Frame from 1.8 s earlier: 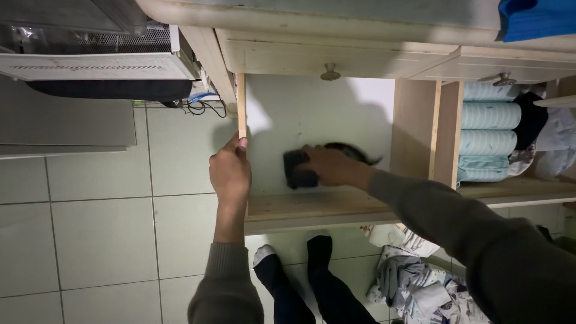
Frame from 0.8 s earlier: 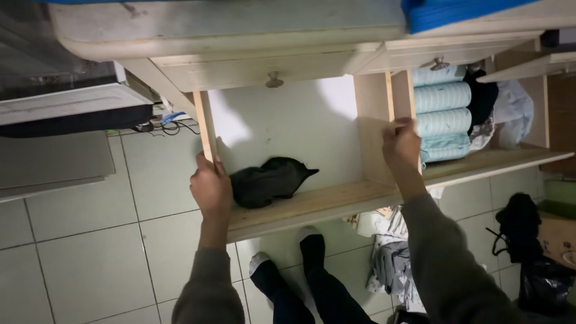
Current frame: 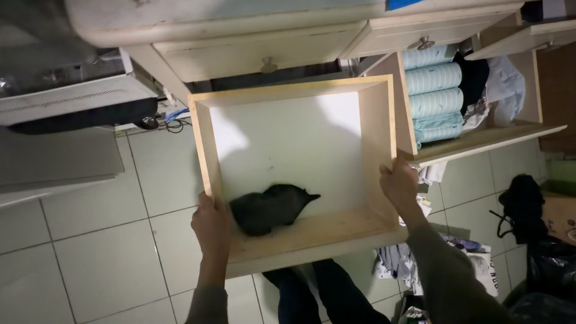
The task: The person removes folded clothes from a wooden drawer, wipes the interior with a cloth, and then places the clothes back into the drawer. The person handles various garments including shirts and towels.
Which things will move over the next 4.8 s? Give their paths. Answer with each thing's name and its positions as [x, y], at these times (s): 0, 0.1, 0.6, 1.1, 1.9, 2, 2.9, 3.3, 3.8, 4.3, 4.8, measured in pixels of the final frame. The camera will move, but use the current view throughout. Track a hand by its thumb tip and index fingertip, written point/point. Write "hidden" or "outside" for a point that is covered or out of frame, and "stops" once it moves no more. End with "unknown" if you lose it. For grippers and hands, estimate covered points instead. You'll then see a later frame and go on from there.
wooden drawer with white bottom: [295, 167] [297, 173] [285, 203] [293, 206] [279, 197] [278, 196] [279, 181] [269, 187] [272, 184] [272, 204] [254, 264]
dark gray and yellow cloth: [270, 209] [270, 209] [270, 209] [270, 209] [230, 227] [233, 227] [268, 202] [275, 205] [298, 186] [289, 155] [314, 116]
left hand: [218, 201]/[213, 203] [218, 208]/[212, 210] [205, 230]/[197, 231] [232, 237]/[214, 224] [225, 247]/[217, 234] [228, 245]/[219, 233] [267, 219]/[259, 210] [273, 216]/[265, 207] [297, 229]/[296, 226] [294, 257]/[293, 247] [220, 275]/[228, 273]
right hand: [381, 167]/[393, 161] [385, 171]/[397, 172] [370, 208]/[365, 207] [385, 237]/[388, 203] [343, 204]/[341, 190] [337, 202]/[335, 189] [329, 185]/[335, 182] [284, 212]/[268, 203] [311, 185]/[302, 173] [302, 159]/[291, 132] [329, 137]/[333, 105]

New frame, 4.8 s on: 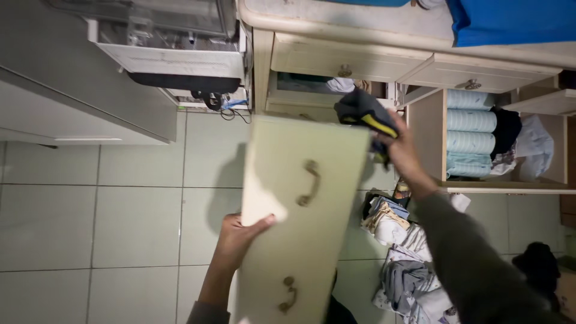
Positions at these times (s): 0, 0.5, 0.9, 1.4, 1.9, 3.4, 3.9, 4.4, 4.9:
wooden drawer with white bottom: [297, 221] [283, 223] [284, 205] [282, 210] [301, 203] [283, 179] [284, 179] [281, 182] [285, 178]
dark gray and yellow cloth: [366, 117] [322, 154] [350, 171] [382, 186] [371, 174] [245, 198] [276, 215] [280, 150] [262, 172]
left hand: [270, 219]/[273, 222] [242, 228]/[248, 213] [264, 221]/[265, 216] [325, 263]/[322, 260] [321, 267]/[321, 262] [236, 222]/[234, 216] [236, 223]/[233, 222] stops
right hand: [376, 136]/[384, 112] [332, 178]/[335, 149] [346, 172]/[350, 156] [387, 186]/[383, 179] [365, 193]/[382, 178] [257, 209]/[246, 206] [269, 219]/[274, 214] [288, 151]/[290, 145] [260, 181]/[258, 171]

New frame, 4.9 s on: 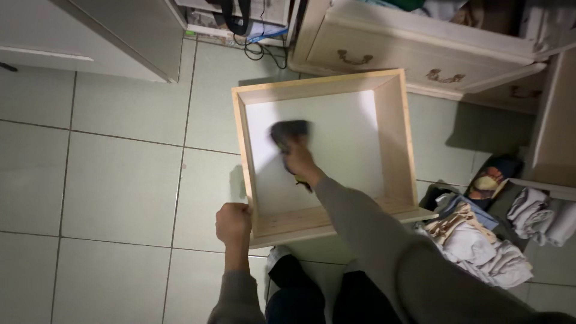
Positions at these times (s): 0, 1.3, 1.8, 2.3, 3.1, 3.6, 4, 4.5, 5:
wooden drawer with white bottom: [324, 155] [301, 163] [312, 151] [299, 160] [294, 171] [339, 168] [346, 154] [353, 137] [351, 123]
dark gray and yellow cloth: [291, 142] [382, 172] [281, 200] [444, 150] [496, 222] stops
left hand: [248, 211]/[246, 208] [245, 217]/[244, 219] [250, 205]/[246, 202] [253, 187]/[233, 182] [249, 204]/[246, 211] [299, 181]/[294, 188] [321, 166]/[313, 168] [329, 147]/[321, 143] [336, 120]/[324, 114]
right hand: [286, 154]/[285, 140] [358, 183]/[359, 180] [279, 205]/[270, 194] [440, 154]/[442, 145] [414, 194]/[421, 186] [515, 228]/[529, 218] [538, 203]/[557, 200] [561, 191]/outside [565, 170]/outside

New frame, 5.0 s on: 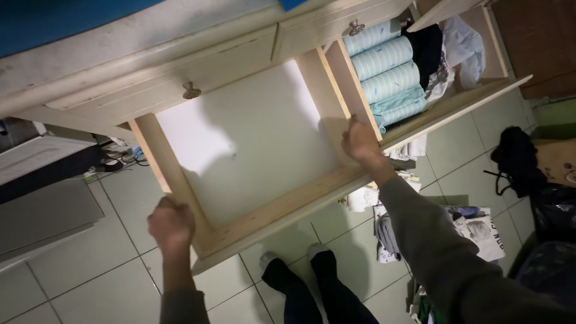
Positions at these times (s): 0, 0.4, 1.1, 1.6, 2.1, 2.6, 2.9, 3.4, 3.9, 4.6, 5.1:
wooden drawer with white bottom: [248, 148] [246, 147] [242, 135] [240, 146] [217, 154] stops
stack of blue, cream and black folded clothes: [353, 184] [353, 184] [353, 184] [353, 184] [353, 184] [350, 198] [352, 199] [355, 203] [391, 211] [286, 128] [276, 113]
left hand: [183, 205]/[175, 204] [176, 193]/[169, 192] [185, 179]/[152, 161] [287, 182]/[286, 177] [340, 197]/[339, 198] [326, 188]/[330, 193] [325, 186]/[330, 190] [323, 188]/[330, 192] [351, 195]/[370, 195] [249, 123]/[273, 119] [248, 102]/[272, 104]
right hand: [345, 134]/[354, 119] [345, 123]/[351, 111] [298, 186]/[294, 172] [322, 192]/[320, 182] [368, 206]/[377, 187] [360, 199]/[371, 183] [369, 200]/[377, 183] [379, 201]/[380, 186] [423, 207]/[424, 188] [312, 109]/[319, 83] [294, 118]/[308, 94]

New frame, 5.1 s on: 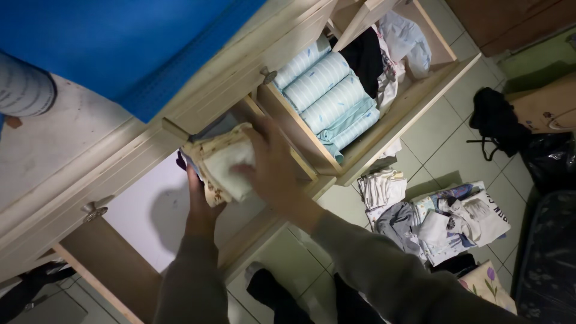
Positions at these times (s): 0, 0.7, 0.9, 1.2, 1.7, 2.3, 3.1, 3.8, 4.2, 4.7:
stack of blue, cream and black folded clothes: [221, 162] [202, 149] [194, 139] [203, 139] [220, 132] stops
stack of white and pale yellow folded clothes: [383, 190] [383, 190] [383, 190] [383, 190] [383, 190] [383, 190] [383, 190] [375, 204] [375, 205] [404, 193]
left hand: [189, 157]/[219, 149] [165, 138]/[183, 126] [166, 121]/[175, 114] [187, 137]/[161, 142] [212, 164]/[193, 130] [219, 153]/[196, 121] [388, 208]/[394, 201] [344, 205]/[343, 211] [352, 194]/[360, 197] [381, 186]/[387, 183]
right hand: [237, 168]/[244, 138] [223, 164]/[197, 136] [218, 140]/[191, 112] [221, 124]/[206, 109] [231, 161]/[230, 157] [233, 145]/[230, 136] [433, 162]/[425, 154] [374, 207]/[393, 193] [383, 202]/[396, 191] [425, 196]/[439, 172]

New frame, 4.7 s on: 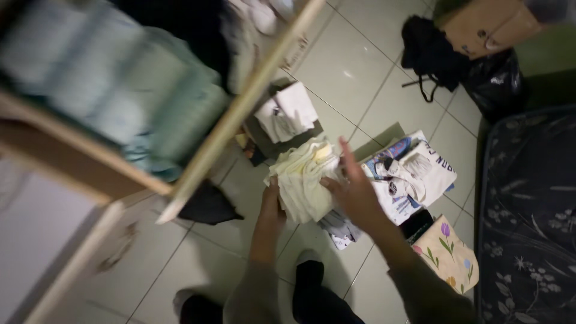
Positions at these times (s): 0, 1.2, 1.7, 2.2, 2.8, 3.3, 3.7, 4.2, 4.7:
stack of white and pale yellow folded clothes: [304, 178] [57, 195] [59, 182] [94, 237] stops
gray and white patterned folded clothes: [340, 228] [340, 228] [340, 228] [340, 228] [340, 228] [341, 219] [342, 222] [341, 220] [200, 270]
left hand: [272, 177]/[289, 166] outside [7, 220]/[37, 201] outside [317, 204]/[321, 201] [319, 220]/[311, 215] [329, 223]/[322, 221] [324, 220]/[332, 224] [212, 244]/[242, 233]
right hand: [322, 183]/[342, 143] outside outside outside [355, 211]/[352, 206] [339, 242]/[358, 217] [330, 244]/[345, 211] [337, 240]/[351, 220] outside/[215, 260]

